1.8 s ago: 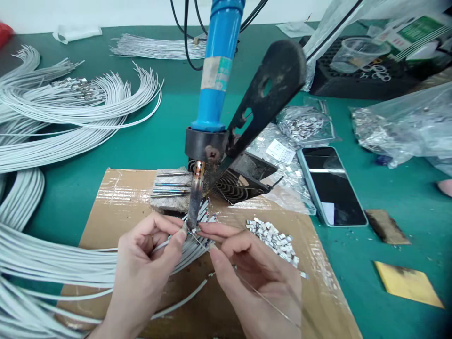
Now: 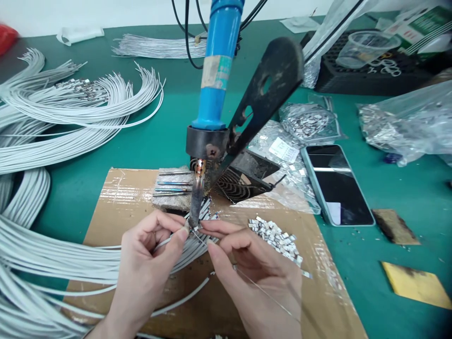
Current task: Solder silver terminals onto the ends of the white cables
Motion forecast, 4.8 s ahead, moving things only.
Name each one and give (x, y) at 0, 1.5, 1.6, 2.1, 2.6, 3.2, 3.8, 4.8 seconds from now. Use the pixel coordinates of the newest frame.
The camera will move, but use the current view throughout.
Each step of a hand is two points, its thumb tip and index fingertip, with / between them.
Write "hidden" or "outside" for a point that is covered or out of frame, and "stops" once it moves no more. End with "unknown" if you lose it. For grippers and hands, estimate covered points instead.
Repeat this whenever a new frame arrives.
yellow sponge: (417, 285) (417, 285) (417, 285) (417, 285) (417, 285) (418, 294) (179, 256) (189, 245)
thin solder wire: (247, 278) (246, 274) (246, 274) (247, 277) (258, 291) (252, 285) (245, 280) (252, 275)
white cable with silver terminal: (167, 241) (167, 241) (167, 241) (166, 241) (167, 249) (142, 264) (155, 252) (148, 251)
left hand: (188, 225)/(186, 235) (189, 225)/(185, 237) (188, 225)/(186, 237) (190, 227)/(184, 237) (182, 236)/(180, 249) (153, 264)/(149, 251) (178, 246)/(176, 239) (169, 243)/(162, 224)
right hand: (209, 240)/(215, 262) (207, 239)/(213, 262) (206, 240)/(213, 261) (207, 237)/(212, 259) (254, 231)/(248, 239) (437, 276)/outside (202, 241)/(221, 255) (208, 241)/(229, 256)

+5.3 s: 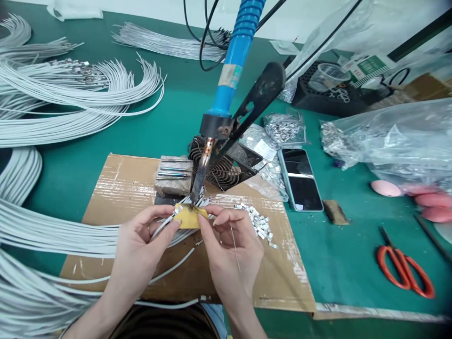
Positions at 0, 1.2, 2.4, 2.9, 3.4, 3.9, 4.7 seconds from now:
yellow sponge: (189, 217) (333, 236) stops
thin solder wire: (234, 245) hidden (243, 268) (230, 249) (239, 251) (235, 240) (237, 237)
white cable with silver terminal: (162, 226) (177, 255) (177, 247) (173, 236) (176, 224) (173, 217) (173, 216)
left hand: (182, 217)/(178, 210) (201, 244)/(195, 254) (192, 231)/(189, 243) (194, 226)/(188, 230) (193, 217)/(186, 223) (189, 205)/(183, 213) (186, 203)/(184, 213)

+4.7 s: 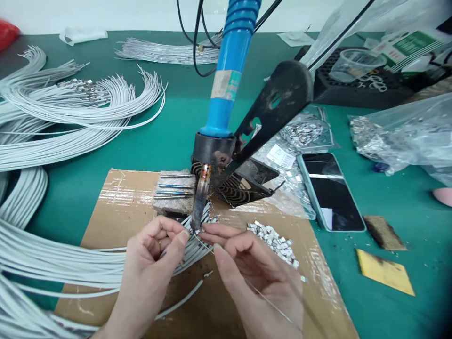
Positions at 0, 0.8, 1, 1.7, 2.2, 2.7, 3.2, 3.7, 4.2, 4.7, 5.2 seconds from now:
left hand: (187, 228)/(184, 240) (185, 227)/(185, 238) (185, 227)/(184, 237) (187, 229)/(185, 240) (190, 231)/(186, 239) (194, 234)/(186, 239) (189, 231)/(185, 239) stops

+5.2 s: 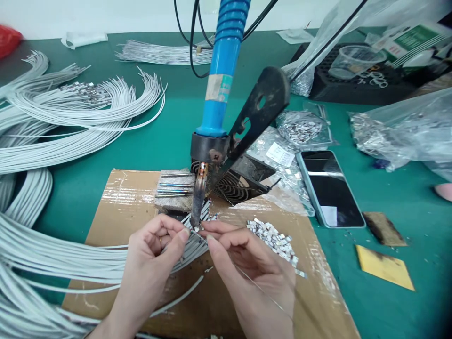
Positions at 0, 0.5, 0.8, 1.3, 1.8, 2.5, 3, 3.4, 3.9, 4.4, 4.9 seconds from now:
thin solder wire: (244, 273) (243, 273) (242, 273) (241, 273) (239, 274) (240, 275) (263, 299) outside outside outside outside
white cable with silver terminal: (170, 243) (170, 243) (171, 243) (170, 244) (170, 245) (171, 245) (173, 265) (185, 314) outside outside outside
left hand: (189, 226)/(186, 236) (189, 226)/(186, 236) (188, 225)/(186, 236) (193, 229)/(187, 239) (189, 228)/(186, 239) (191, 230)/(187, 240) (196, 245)/(189, 255) (204, 301)/(189, 297) outside/(187, 335) outside/(188, 335) outside/(187, 331)
right hand: (208, 235)/(214, 255) (209, 235)/(213, 254) (208, 235)/(212, 254) (206, 236)/(211, 253) (206, 236)/(209, 253) (206, 236)/(210, 253) (228, 238)/(217, 246) (213, 276)/(213, 307) (214, 299)/outside (215, 302)/(214, 338) (213, 295)/(217, 335)

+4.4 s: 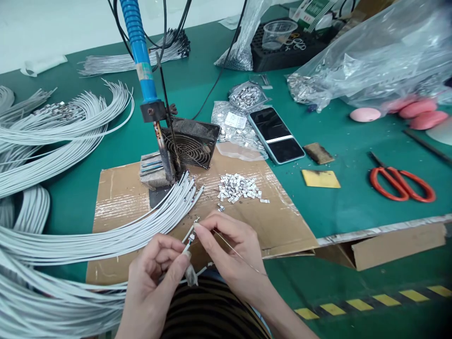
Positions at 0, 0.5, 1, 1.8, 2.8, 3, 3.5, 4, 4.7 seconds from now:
thin solder wire: (237, 252) (232, 245) (308, 242) (260, 256) (249, 253) (251, 253) (300, 234) (250, 250) (250, 256)
white cable with silver terminal: (179, 258) (179, 257) (187, 289) stops
white cable with metal tip: (201, 272) (201, 272) (201, 272) (201, 272) (182, 256) (183, 258) (208, 271) (180, 254) (186, 253)
small silver terminal: hidden hidden (214, 219) (217, 215) (200, 242) (202, 244) (247, 216) (207, 245) (205, 247)
left hand: (194, 246)/(184, 255) (191, 246)/(183, 254) (165, 252)/(174, 246) (154, 256)/(161, 252) (197, 239)/(198, 255) (200, 241)/(198, 260) (215, 268)/(225, 273) (193, 234)/(193, 252) (205, 235)/(193, 253)
right hand: (195, 225)/(200, 247) (194, 222)/(202, 246) (276, 194)/(259, 218) (222, 224)/(216, 228) (201, 243)/(195, 243) (201, 245)/(199, 247) (247, 212)/(248, 212) (204, 236)/(200, 238) (202, 239)/(194, 241)

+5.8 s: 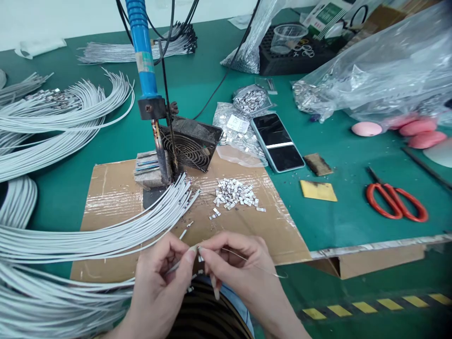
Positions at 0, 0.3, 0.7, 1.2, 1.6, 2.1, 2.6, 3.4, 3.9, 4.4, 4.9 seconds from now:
red-handled scissors: (392, 198) (392, 198) (392, 198) (392, 198) (392, 198) (392, 198) (304, 245) (206, 292) (267, 254) (358, 188) (358, 188)
thin solder wire: (249, 262) (235, 261) (238, 270) (253, 264) (280, 246) hidden hidden hidden hidden hidden (226, 266)
white cable with metal tip: (175, 266) (177, 263) (175, 261) (175, 265) (175, 263) (175, 252) (168, 270) (165, 271) (165, 269) (165, 263) (167, 259)
small silver terminal: (200, 257) (198, 250) (195, 245) (201, 250) (226, 229) (255, 229) (284, 228) hidden hidden hidden (185, 243)
left hand: (196, 246)/(190, 269) (197, 241)/(193, 266) (199, 235)/(191, 249) (202, 246)/(193, 254) (202, 240)/(189, 251) (198, 241)/(188, 243) (177, 244)/(185, 256) (181, 251)/(184, 260) (181, 245)/(184, 255) (185, 240)/(177, 254) (187, 242)/(181, 253)
right hand: (191, 254)/(198, 256) (195, 248)/(194, 256) (198, 246)/(188, 246) (199, 246)/(190, 252) (222, 224)/(218, 226) (365, 184)/(368, 183) (280, 232)/(297, 241) (204, 273)/(230, 285) (226, 237)/(261, 268) unknown

